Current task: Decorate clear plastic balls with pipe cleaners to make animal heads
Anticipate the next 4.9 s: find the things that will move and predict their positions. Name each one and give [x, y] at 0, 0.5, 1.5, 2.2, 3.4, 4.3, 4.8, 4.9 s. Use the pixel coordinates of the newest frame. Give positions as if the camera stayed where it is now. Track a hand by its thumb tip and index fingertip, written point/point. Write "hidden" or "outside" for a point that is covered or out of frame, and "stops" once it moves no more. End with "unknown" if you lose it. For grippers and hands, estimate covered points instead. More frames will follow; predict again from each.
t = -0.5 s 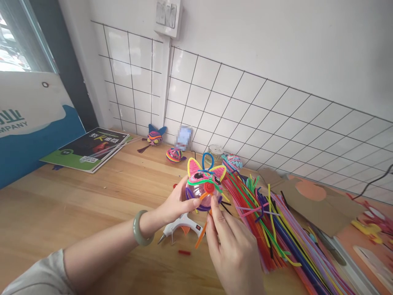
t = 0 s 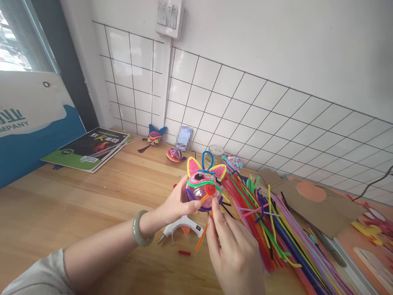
orange pipe cleaner: [209, 217] [210, 216] [212, 218] [210, 211] [215, 215] [216, 224] [216, 216] [216, 215]
left hand: [203, 203]/[205, 181] [202, 203]/[205, 181] [206, 206]/[208, 183] [203, 200]/[206, 180] [204, 198]/[208, 181] [209, 199]/[214, 186] [209, 199]/[215, 187] [209, 200]/[213, 184]
right hand: [214, 220]/[213, 195] [212, 217]/[212, 200] [218, 215]/[214, 196] [218, 209]/[220, 190] [219, 211]/[219, 197] [223, 212]/[214, 194] stops

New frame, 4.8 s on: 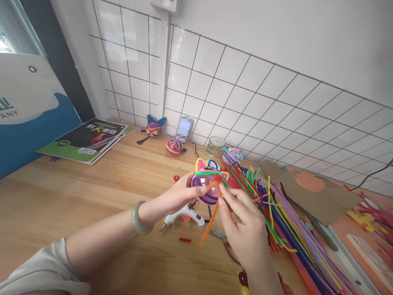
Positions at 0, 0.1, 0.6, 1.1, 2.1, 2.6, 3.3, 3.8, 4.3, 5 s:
clear ball animal head with pink and yellow ears: [209, 183] [209, 181] [206, 175] [206, 175] [205, 176] [205, 176] [204, 176] [204, 175] [204, 174] [203, 172]
orange pipe cleaner: [217, 206] [217, 206] [216, 203] [216, 202] [214, 198] [214, 198] [214, 197] [214, 197] [216, 200] [217, 200]
left hand: [210, 190]/[216, 178] [210, 191]/[214, 175] [206, 195]/[206, 168] [206, 189]/[207, 169] [206, 179]/[210, 173] [206, 179]/[210, 172] [206, 179]/[209, 173] [206, 181]/[209, 171] [205, 187]/[207, 167] [206, 191]/[205, 164]
right hand: [223, 200]/[215, 185] [224, 201]/[216, 185] [224, 202]/[217, 185] [223, 201]/[215, 188] [217, 200]/[212, 181] [217, 199]/[212, 180] [217, 198]/[211, 178] [217, 200]/[212, 179] [220, 206]/[213, 182] [219, 208]/[212, 185]

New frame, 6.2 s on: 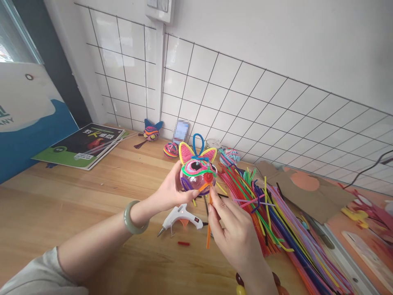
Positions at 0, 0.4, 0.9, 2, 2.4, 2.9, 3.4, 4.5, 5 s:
clear ball animal head with pink and yellow ears: [197, 174] [197, 174] [198, 174] [207, 185] [206, 185] [207, 186] [206, 187] [202, 177] [192, 165]
orange pipe cleaner: [211, 200] [211, 200] [209, 197] [219, 210] [219, 207] [220, 209] [218, 210] [215, 195] [207, 179]
left hand: [200, 193]/[198, 164] [201, 192]/[197, 164] [202, 193]/[200, 167] [208, 206]/[209, 178] [210, 197]/[209, 182] [206, 193]/[213, 184] [208, 200]/[213, 183] [201, 192]/[202, 173] [187, 171]/[194, 161]
right hand: [213, 207]/[206, 185] [212, 206]/[206, 186] [212, 205]/[207, 186] [217, 192]/[220, 195] [218, 190]/[218, 195] [216, 192]/[218, 199] [216, 192]/[218, 200] [221, 193]/[222, 193] [233, 210]/[231, 210]

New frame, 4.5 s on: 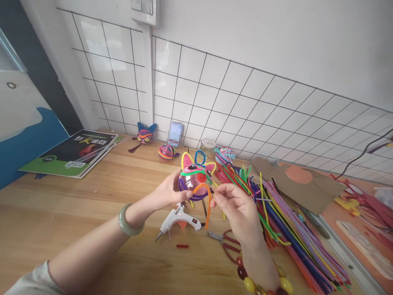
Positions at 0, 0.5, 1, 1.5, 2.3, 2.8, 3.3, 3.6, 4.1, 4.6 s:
clear ball animal head with pink and yellow ears: [196, 179] [183, 167] [170, 162] [151, 162] [171, 161] [168, 162] [165, 179] [167, 174] [175, 180] [178, 178]
orange pipe cleaner: [209, 196] [201, 179] [199, 174] [194, 169] [198, 179] [212, 199] hidden hidden hidden hidden
white hot glue gun: [177, 216] [177, 216] [175, 217] [172, 221] [190, 222] [190, 222] [185, 226] [187, 226] [225, 206] [219, 214]
left hand: [195, 194]/[197, 174] [180, 174]/[188, 163] [174, 170]/[183, 153] [174, 173]/[175, 151] [181, 183]/[178, 154] [176, 176]/[177, 152] [168, 163]/[185, 161] [172, 163]/[184, 156] [187, 175]/[189, 162] [191, 177]/[187, 164]
right hand: [215, 193]/[216, 193] [229, 209]/[227, 209] [200, 226]/[198, 221] [181, 221]/[186, 227] [203, 184]/[203, 180] [215, 199]/[215, 202] [190, 224]/[194, 223] [193, 228]/[198, 228] [220, 211]/[217, 221] [213, 215]/[212, 220]

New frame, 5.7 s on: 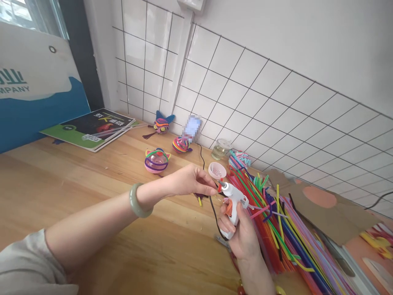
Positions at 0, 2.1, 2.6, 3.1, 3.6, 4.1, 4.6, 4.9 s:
clear ball animal head with pink and yellow ears: [157, 161] hidden [168, 167] [162, 167] [169, 172] [176, 172] [182, 182] [181, 180]
white hot glue gun: [235, 200] [233, 198] [232, 198] [232, 198] [230, 200] [224, 209] [219, 216] [219, 215]
dark maroon tassel: hidden [169, 182] [169, 182] [169, 182] [170, 189] [172, 198] [175, 209] [174, 208]
right hand: [237, 200]/[225, 204] [235, 199]/[225, 201] [233, 200]/[224, 201] [232, 199]/[224, 201] [230, 200]/[222, 200] [219, 212]/[211, 216] [213, 224]/[210, 226] [213, 222]/[211, 228]

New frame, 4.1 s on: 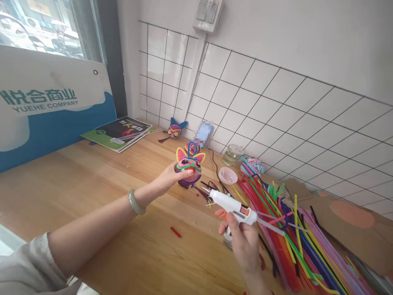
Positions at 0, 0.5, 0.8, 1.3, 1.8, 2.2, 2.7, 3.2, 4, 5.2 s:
clear ball animal head with pink and yellow ears: [188, 170] [194, 181] [193, 179] [194, 181] [193, 182] [194, 182] [195, 182] [194, 182] [195, 183] [176, 159]
white hot glue gun: [232, 208] [229, 216] [230, 215] [224, 216] [223, 216] [223, 216] [223, 216] [222, 215] [225, 213] [201, 211]
dark maroon tassel: [183, 197] [185, 207] [185, 205] [184, 208] [183, 210] [182, 210] [182, 211] [182, 212] [181, 212] [167, 183]
left hand: [194, 172]/[197, 167] [189, 172]/[199, 179] [194, 180]/[199, 176] [195, 183]/[198, 177] [196, 183]/[200, 176] [196, 184]/[201, 178] [197, 184]/[201, 179] [197, 185]/[201, 179] [196, 185]/[201, 179] [172, 153]/[179, 155]
right hand: [227, 211]/[220, 216] [221, 223]/[218, 226] [221, 221]/[220, 228] [218, 221]/[218, 227] [218, 221]/[219, 224] [217, 221]/[218, 227] [217, 221]/[217, 224] [217, 219]/[217, 223] [219, 218]/[220, 226] [202, 210]/[200, 221]

